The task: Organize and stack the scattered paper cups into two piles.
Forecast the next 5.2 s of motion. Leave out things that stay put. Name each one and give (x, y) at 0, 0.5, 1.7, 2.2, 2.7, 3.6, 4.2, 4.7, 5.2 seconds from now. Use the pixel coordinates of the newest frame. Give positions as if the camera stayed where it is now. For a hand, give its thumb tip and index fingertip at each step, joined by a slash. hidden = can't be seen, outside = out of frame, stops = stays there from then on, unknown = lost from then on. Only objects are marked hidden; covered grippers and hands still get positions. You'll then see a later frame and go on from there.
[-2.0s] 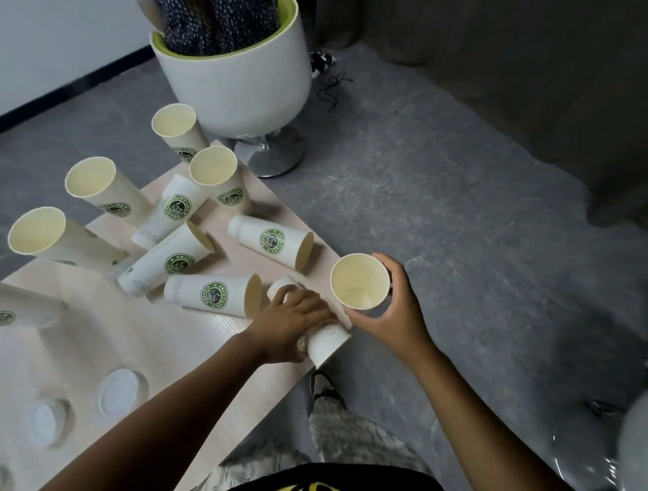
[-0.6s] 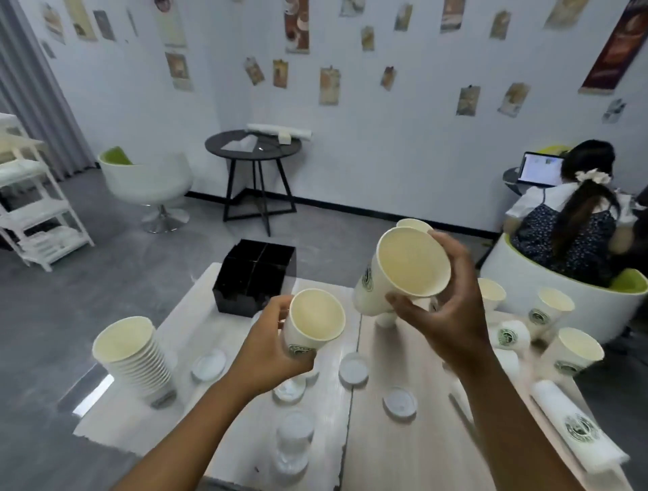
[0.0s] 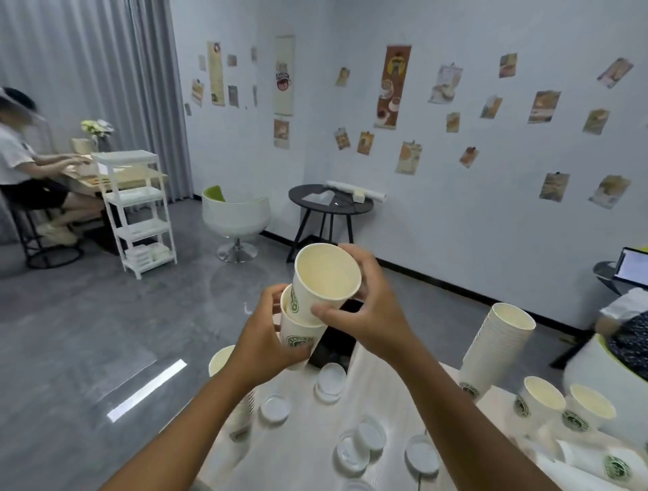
white paper cup with green logo: (322, 283) (245, 279) (225, 323) hidden hidden hidden hidden hidden hidden
white paper cup with green logo: (300, 332) (239, 314) (224, 352) hidden hidden hidden hidden hidden hidden
left hand: (313, 347)/(294, 293) (256, 311)/(227, 260) (239, 348)/(210, 302) (240, 351)/(224, 314) (401, 395)/(395, 357) outside outside outside outside/(639, 477)
right hand: (313, 308)/(338, 249) (244, 304)/(263, 249) (230, 343)/(249, 297) (251, 350)/(264, 307) (428, 419)/(450, 387) outside outside outside outside

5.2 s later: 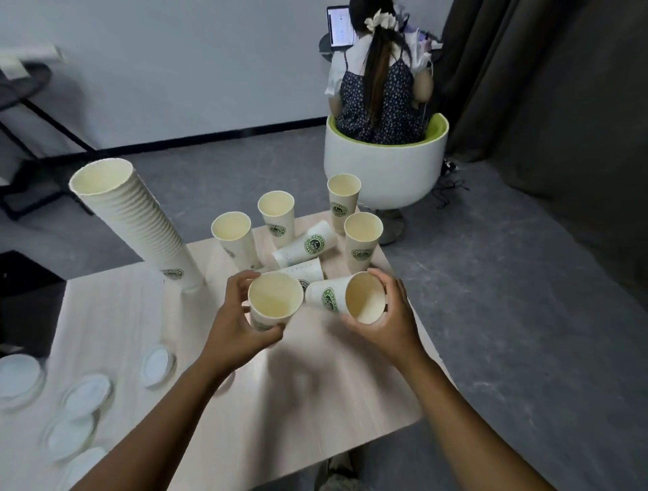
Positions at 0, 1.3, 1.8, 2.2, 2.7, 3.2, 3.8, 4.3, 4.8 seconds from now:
white paper cup with green logo: (273, 302) hidden outside outside hidden hidden hidden hidden hidden
white paper cup with green logo: (346, 297) hidden outside hidden outside hidden hidden hidden hidden

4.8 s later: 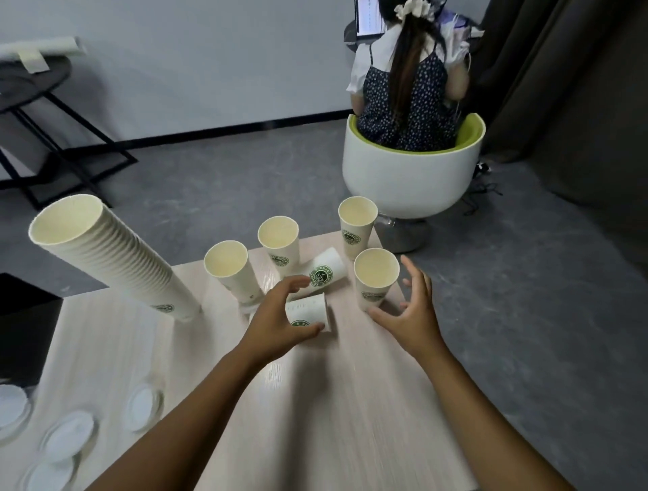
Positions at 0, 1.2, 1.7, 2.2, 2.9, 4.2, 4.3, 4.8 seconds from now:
white paper cup with green logo: (302, 315) (298, 311) (132, 371) outside hidden hidden hidden hidden
white paper cup with green logo: (375, 278) (355, 287) (188, 338) outside hidden hidden hidden hidden
left hand: (321, 328)/(309, 284) (311, 331)/(291, 291) (142, 412)/(82, 362) outside unknown
right hand: (366, 310)/(401, 257) (345, 307)/(366, 256) (165, 387)/(177, 294) outside unknown

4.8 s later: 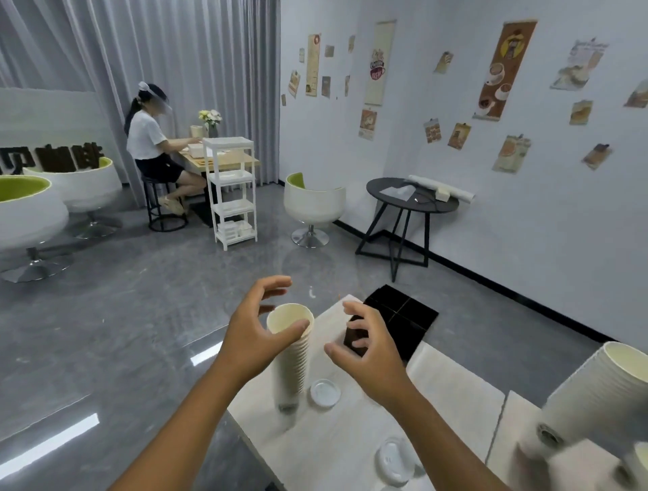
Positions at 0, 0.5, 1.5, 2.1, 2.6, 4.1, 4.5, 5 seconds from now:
white paper cup with green logo: outside outside outside outside outside (480, 378) (387, 333) (307, 292)
white paper cup with green logo: outside outside outside outside outside (583, 328) (417, 298) (318, 255)
left hand: (306, 323)/(290, 282) (485, 428)/(474, 379) outside outside outside (517, 401)/(513, 326) (417, 346)/(402, 269) (332, 284)/(304, 220)
right hand: (326, 345)/(344, 305) (500, 442)/(524, 412) outside outside outside (597, 343)/(646, 278) (405, 316)/(436, 255) (317, 277)/(343, 221)

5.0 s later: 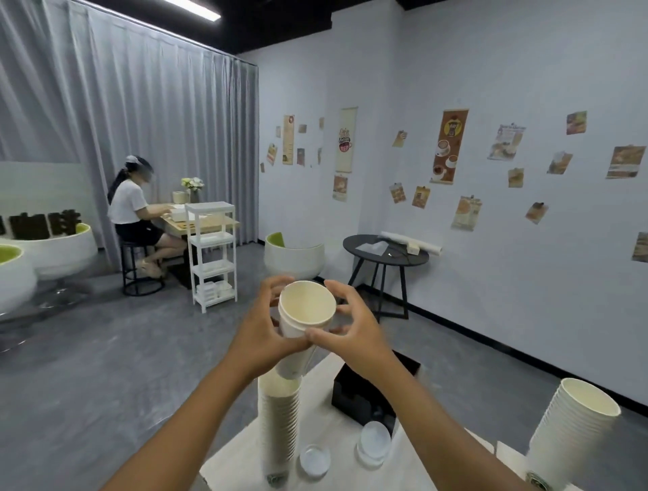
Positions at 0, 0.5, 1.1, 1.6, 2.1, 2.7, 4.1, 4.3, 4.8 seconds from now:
white paper cup with green logo: (297, 346) (282, 360) hidden hidden hidden hidden hidden hidden hidden
white paper cup with green logo: (306, 312) (286, 326) hidden hidden hidden hidden hidden hidden hidden
left hand: (319, 337)/(294, 282) (296, 345)/(273, 299) (314, 360)/(300, 314) (463, 441)/(456, 394) outside outside outside outside outside/(609, 474)
right hand: (307, 331)/(326, 281) (285, 335)/(303, 296) (321, 358)/(334, 319) (471, 449)/(491, 403) outside outside outside outside outside

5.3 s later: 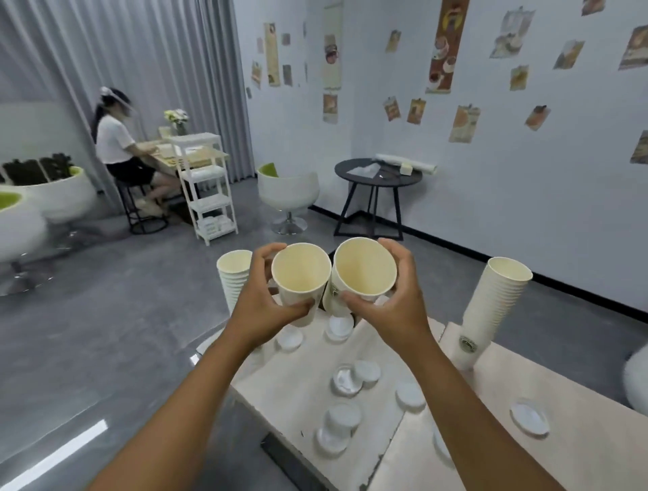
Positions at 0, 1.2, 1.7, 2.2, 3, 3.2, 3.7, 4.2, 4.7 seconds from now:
white paper cup with green logo: (301, 280) (229, 240) hidden hidden hidden hidden hidden hidden hidden
white paper cup with green logo: (358, 275) (262, 164) (224, 220) (234, 258) hidden hidden hidden hidden hidden
stack of nested paper cups: (238, 289) (238, 289) (238, 289) (242, 296) (247, 301) (248, 301) (251, 302) (260, 298) (316, 232)
left hand: (312, 304)/(285, 250) (239, 246)/(207, 211) (233, 257)/(213, 216) (224, 270)/(218, 234) (230, 274)/(229, 249) (228, 271)/(230, 248) (231, 293)/(226, 264) (248, 292)/(237, 265) (304, 223)/(297, 194)
right hand: (341, 298)/(378, 245) (248, 171)/(275, 127) (210, 232)/(226, 189) (222, 268)/(246, 237) (232, 275)/(249, 253) (236, 277)/(250, 253) (238, 293)/(259, 267) (249, 297)/(269, 271) (306, 229)/(328, 205)

